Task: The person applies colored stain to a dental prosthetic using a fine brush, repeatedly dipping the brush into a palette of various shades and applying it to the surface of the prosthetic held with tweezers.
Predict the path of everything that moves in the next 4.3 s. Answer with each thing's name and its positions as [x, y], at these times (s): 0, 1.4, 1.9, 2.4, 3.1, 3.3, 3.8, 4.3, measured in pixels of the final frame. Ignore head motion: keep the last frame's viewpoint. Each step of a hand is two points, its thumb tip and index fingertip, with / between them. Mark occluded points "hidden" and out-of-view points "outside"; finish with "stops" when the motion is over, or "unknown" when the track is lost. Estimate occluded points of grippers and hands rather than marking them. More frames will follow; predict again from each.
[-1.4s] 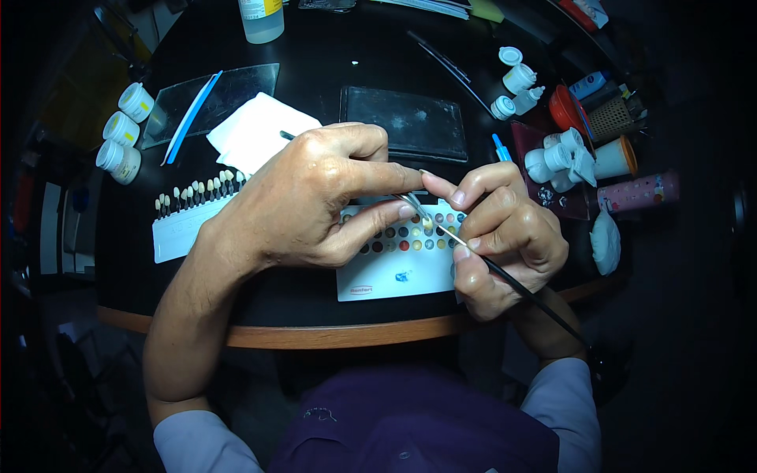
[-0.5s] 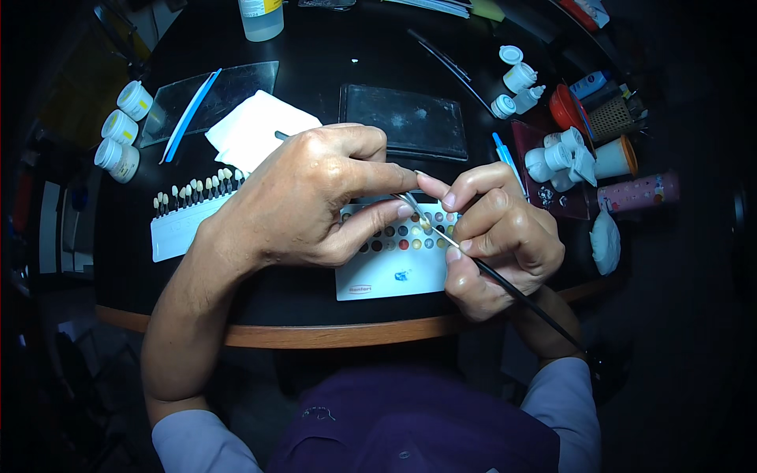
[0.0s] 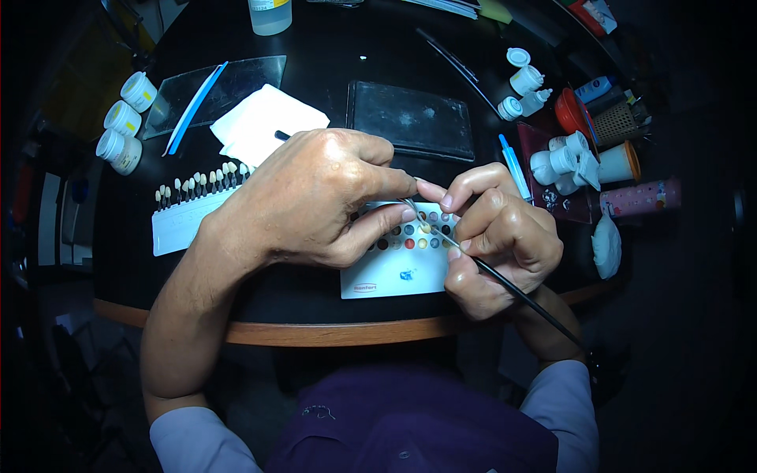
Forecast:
fine black-handled brush: [511, 289] [512, 290] [508, 286] [509, 286] [521, 292] [519, 291] [527, 289] [532, 285]
small dental crown: [426, 227] [429, 225] [425, 226] [427, 224] [442, 223] stops
left hand: [393, 212]/[409, 188] [395, 211]/[408, 188] [393, 213]/[401, 191] [393, 208]/[403, 191] [416, 203]/[426, 186] [413, 203]/[422, 186] [403, 205]/[431, 183] [413, 204]/[426, 186]
right hand: [448, 244]/[471, 250] [452, 254]/[474, 255] [447, 248]/[467, 249] [451, 253]/[475, 253] [460, 247]/[487, 254] [460, 249]/[484, 252] [472, 250]/[489, 254] [479, 245]/[494, 249]

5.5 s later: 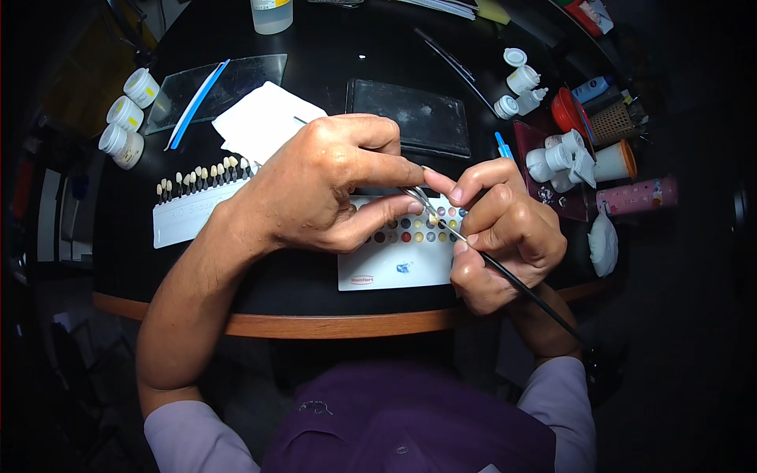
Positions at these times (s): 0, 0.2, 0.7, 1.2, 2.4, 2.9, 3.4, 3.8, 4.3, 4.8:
fine black-handled brush: [515, 280] [516, 280] [525, 279] [523, 277] [525, 264] [522, 262] [522, 262] [520, 263] stops
left hand: [394, 204]/[423, 178] [396, 204]/[423, 179] [398, 205]/[423, 180] [396, 210]/[428, 183] [409, 203]/[427, 182] stops
right hand: [454, 238]/[479, 242] [457, 239]/[480, 244] [463, 239]/[485, 241] [462, 239]/[486, 241] [471, 233]/[489, 233] [471, 234]/[486, 232] [469, 235]/[486, 234] [467, 238]/[485, 238] [468, 243]/[487, 243] [463, 235]/[485, 237]

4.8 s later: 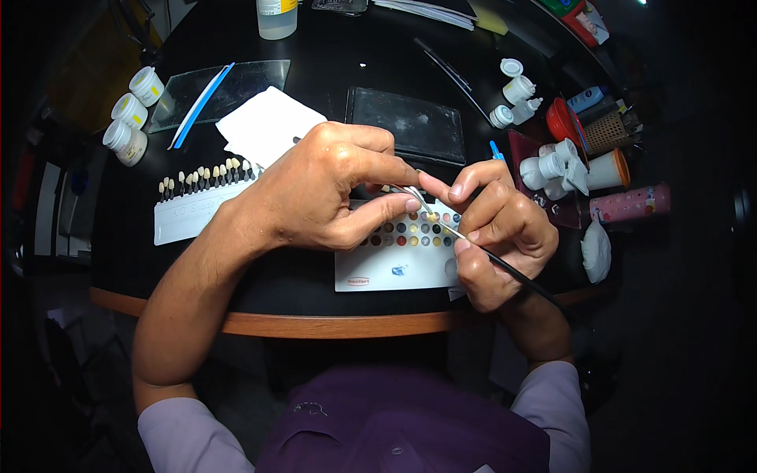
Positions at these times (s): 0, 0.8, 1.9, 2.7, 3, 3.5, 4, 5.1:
fine black-handled brush: [507, 268] [510, 260] [522, 257] [524, 260] [525, 262] [524, 266] [523, 264] [504, 190]
metal tweezers: [399, 190] [399, 191] [400, 181] [395, 189] [397, 191] [399, 188] [398, 188] [330, 126]
small dental crown: [430, 218] [430, 215] [454, 180] [462, 181] [465, 184] [464, 184] [464, 183] [369, 142]
right hand: [457, 239]/[478, 241] [462, 233]/[478, 235] [483, 217]/[502, 222] [478, 215]/[502, 215] [478, 216]/[503, 216] [478, 218]/[502, 222] [476, 215]/[500, 216] [460, 144]/[464, 143]

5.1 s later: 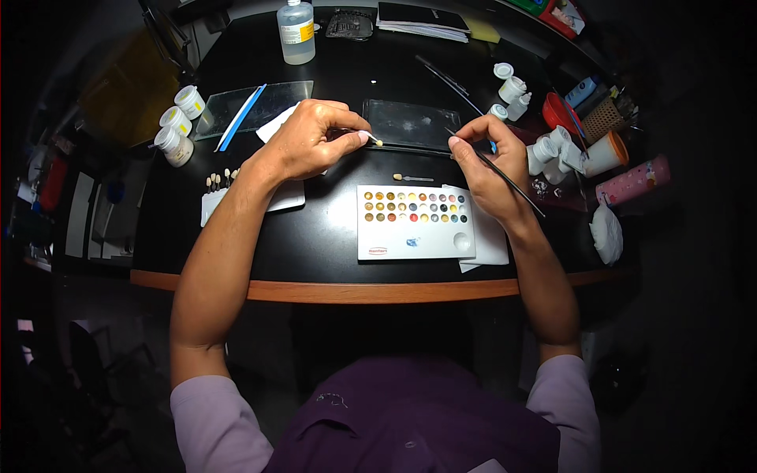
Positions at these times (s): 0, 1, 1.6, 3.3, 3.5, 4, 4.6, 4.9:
fine black-handled brush: [498, 171] [483, 180] [484, 179] [492, 248] [493, 249] [493, 244] stops
metal tweezers: [347, 131] [363, 159] [364, 158] [398, 182] stops
small dental crown: [380, 143] [379, 175] [382, 173] [417, 198] stops
left hand: [363, 135]/[365, 131] [360, 167]/[376, 159] [372, 167]/[382, 160] [399, 190]/[424, 169] stops
right hand: [454, 136]/[458, 135] [450, 143]/[456, 140] [454, 143]/[459, 140] [443, 219]/[464, 218] [443, 217]/[464, 218] stops

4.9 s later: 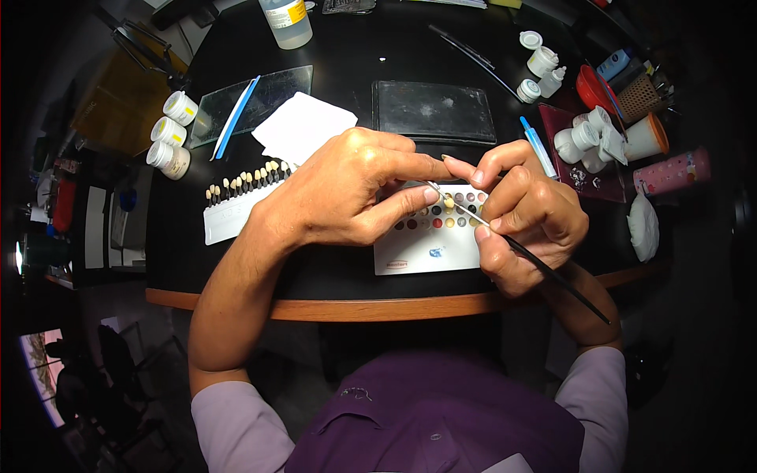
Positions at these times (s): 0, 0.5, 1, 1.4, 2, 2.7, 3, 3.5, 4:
fine black-handled brush: [536, 261] [542, 260] [539, 258] [540, 260] [556, 204] [517, 186] [536, 159] [541, 153] [546, 148]
metal tweezers: [426, 182] [425, 180] [425, 182] [417, 181] [387, 147] stops
small dental crown: [447, 201] [448, 197] [447, 198] [437, 199] [404, 155] stops
left hand: [425, 194]/[453, 168] [426, 194]/[456, 168] [429, 194]/[456, 170] [421, 189]/[445, 166] [395, 147]/[403, 133] stops
right hand: [479, 225]/[501, 228] [493, 228]/[511, 229] [487, 219]/[504, 225] [489, 213]/[504, 220] [500, 154]/[517, 157] [470, 185]/[468, 176] [485, 177]/[494, 179] [507, 187]/[518, 186] [514, 188]/[526, 187]

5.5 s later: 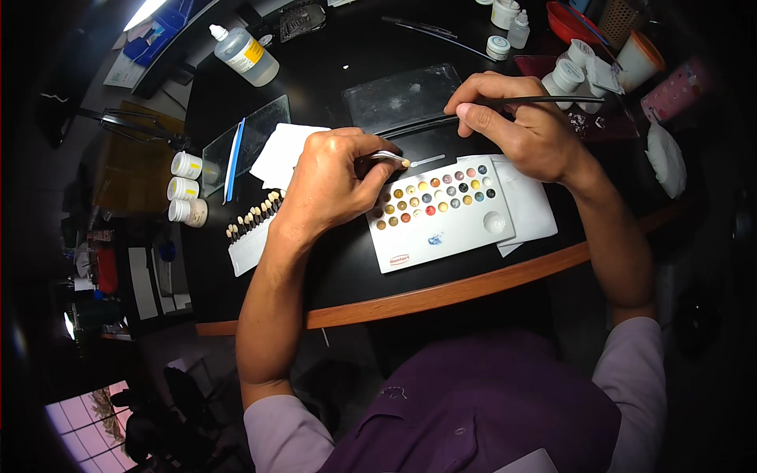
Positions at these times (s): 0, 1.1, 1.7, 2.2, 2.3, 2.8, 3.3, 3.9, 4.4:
fine black-handled brush: [523, 101] [492, 155] [516, 130] [513, 130] [512, 133] [510, 137] [505, 143] [508, 141] [506, 150]
metal tweezers: [378, 155] [377, 140] [368, 114] [363, 113] [363, 113] [362, 116] [320, 133] [287, 153] [270, 128]
small dental crown: [406, 163] [408, 145] [390, 110] [388, 108] [389, 109] [386, 114] [347, 136] [317, 147] [295, 109]
single tooth shade tab: [425, 161] [423, 138] [424, 125] [408, 127] [404, 129] [399, 134] [405, 146] [423, 136] [434, 153]
white paper tissue: [283, 155] [283, 155] [283, 155] [283, 155] [283, 155] [283, 155] [283, 155] [311, 150] [298, 135]
left hand: [385, 162]/[394, 146] [397, 144]/[398, 135] [371, 120]/[377, 104] [361, 115]/[374, 106] [361, 116]/[374, 107] [361, 119]/[376, 111] [308, 140]/[324, 121] [304, 187]/[292, 162] [299, 134]/[296, 131]
right hand: [464, 106]/[456, 110] [435, 142]/[433, 130] [443, 125]/[440, 119] [434, 128]/[430, 116] [430, 130]/[425, 118] [427, 135]/[424, 122] [430, 143]/[427, 136] [445, 130]/[441, 125] [454, 144]/[448, 135]

